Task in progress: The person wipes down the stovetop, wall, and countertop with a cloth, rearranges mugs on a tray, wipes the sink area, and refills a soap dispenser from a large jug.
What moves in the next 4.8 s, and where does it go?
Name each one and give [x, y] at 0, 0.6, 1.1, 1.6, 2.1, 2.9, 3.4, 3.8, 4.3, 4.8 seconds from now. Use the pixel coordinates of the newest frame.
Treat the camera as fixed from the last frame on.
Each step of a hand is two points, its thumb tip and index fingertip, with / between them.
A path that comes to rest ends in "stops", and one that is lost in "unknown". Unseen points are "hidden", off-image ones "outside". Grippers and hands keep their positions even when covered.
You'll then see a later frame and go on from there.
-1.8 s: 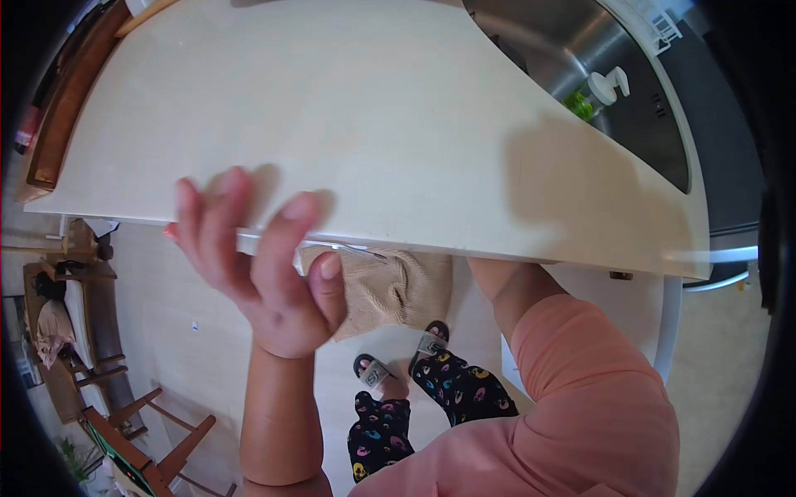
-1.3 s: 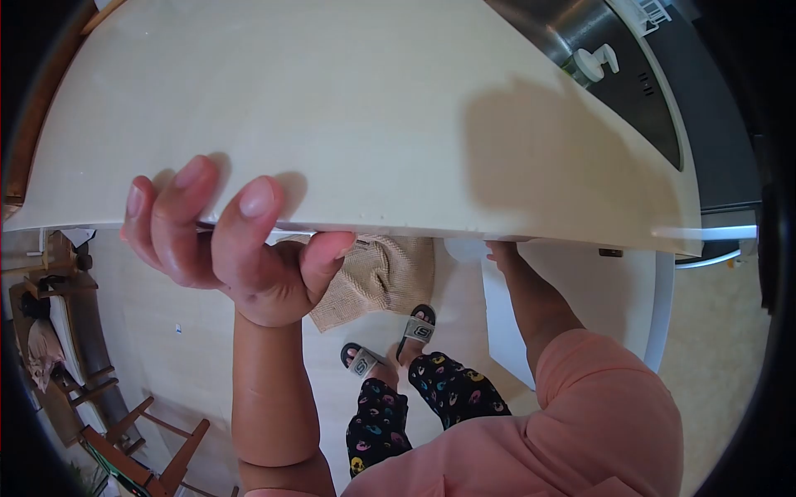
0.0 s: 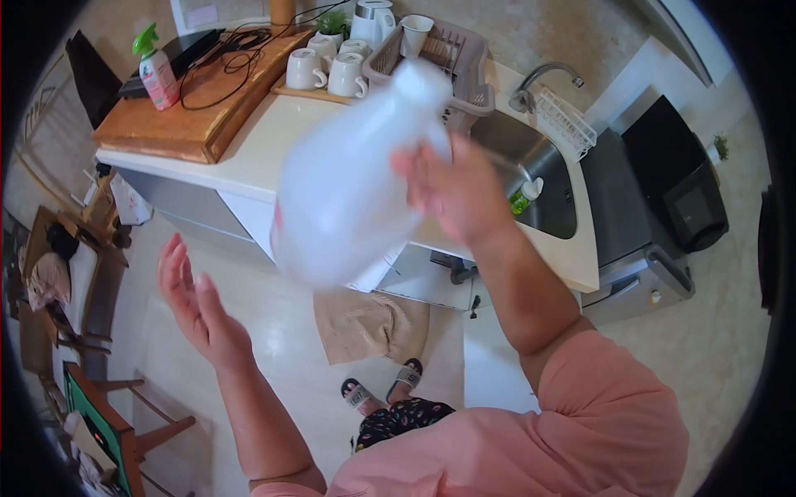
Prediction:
translucent white plastic jug: [352, 189] [415, 86] stops
large jug of yellow soap: hidden hidden hidden hidden [423, 308] [628, 289] [624, 251] [617, 250] stops
small white jug cap: hidden hidden hidden hidden [439, 288] [574, 260] [678, 230] [632, 220] [587, 213] [587, 215]
left hand: [217, 271]/[195, 243] [368, 250]/[382, 239] [420, 216]/[426, 210] [422, 222]/[423, 210] [419, 213]/[427, 206] [709, 249]/[707, 239] [676, 233]/[689, 237] [692, 175]/[677, 173] [592, 224]/[590, 210] [525, 171]/[528, 152]
right hand: [392, 167]/[398, 160] [457, 201]/[443, 205] [411, 255]/[417, 255] [410, 256]/[417, 256] [434, 294]/[433, 290] [672, 251]/[663, 255] [661, 236]/[654, 244] [658, 237]/[652, 246] [655, 243]/[650, 253] [655, 245]/[650, 255]

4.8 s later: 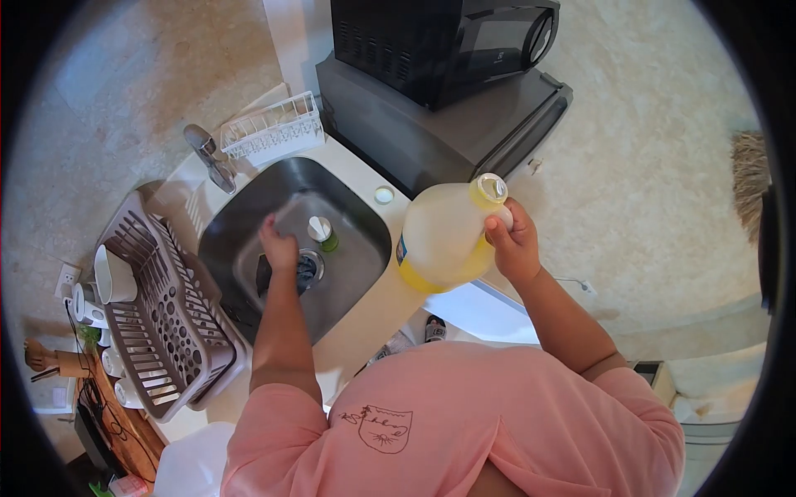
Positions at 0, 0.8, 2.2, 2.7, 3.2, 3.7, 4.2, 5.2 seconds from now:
large jug of yellow soap: [449, 236] [452, 231] [452, 231] [452, 231] [439, 237] [472, 315] [478, 298] [484, 288]
clear green soap dispenser bottle: [327, 240] [321, 287] hidden [359, 323] stops
white dispenser pump head: [320, 229] [297, 256] [352, 315] [332, 303] [320, 300] [306, 311] [303, 319] [299, 323]
left hand: [293, 234]/[276, 212] [316, 287]/[310, 244] [372, 337]/[355, 302] [365, 325]/[340, 292] [347, 320]/[328, 290] [332, 325]/[313, 298] [329, 333]/[309, 303] [328, 340]/[308, 308]
right hand: [483, 218]/[485, 223] [412, 330]/[409, 289] [355, 345]/[333, 302] [479, 284]/[491, 264] [462, 211]/[446, 191] [377, 326]/[380, 310] [368, 325]/[377, 310] [353, 339]/[362, 321]

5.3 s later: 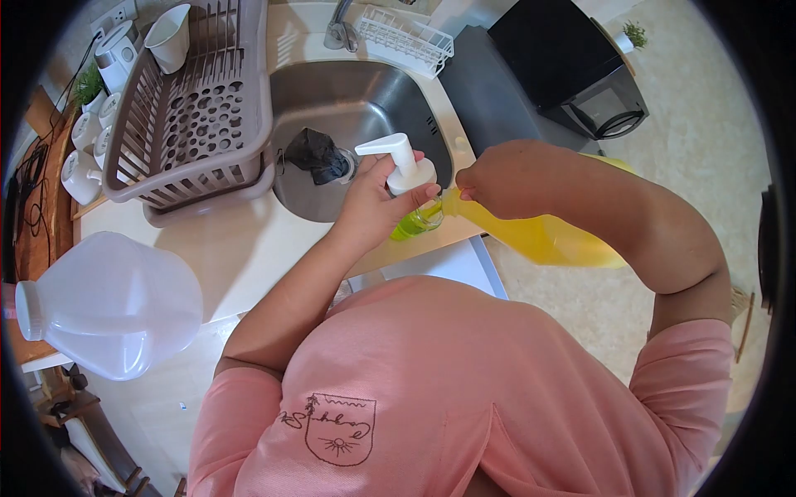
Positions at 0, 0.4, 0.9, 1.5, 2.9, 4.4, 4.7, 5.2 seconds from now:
large jug of yellow soap: [550, 232] [548, 231] [547, 231] [549, 232] [517, 249] [550, 196] stops
clear green soap dispenser bottle: [417, 219] [417, 219] [417, 219] [417, 219] [417, 219] hidden [440, 185] [460, 209]
white dispenser pump head: [404, 164] [404, 165] [407, 165] [408, 166] [419, 160] [429, 198] [437, 147] [446, 131]
left hand: [437, 191]/[418, 160] [436, 190]/[417, 159] [436, 191]/[420, 160] [435, 192]/[420, 160] [440, 182]/[429, 158] [440, 229]/[435, 196] [431, 167]/[432, 132] [481, 166]/[469, 135]
right hand: [475, 197]/[475, 193] [473, 197]/[475, 191] [468, 200]/[472, 195] [466, 203]/[474, 197] [516, 202]/[499, 194] [398, 233]/[410, 193] [427, 211]/[429, 165] [448, 212]/[411, 179]

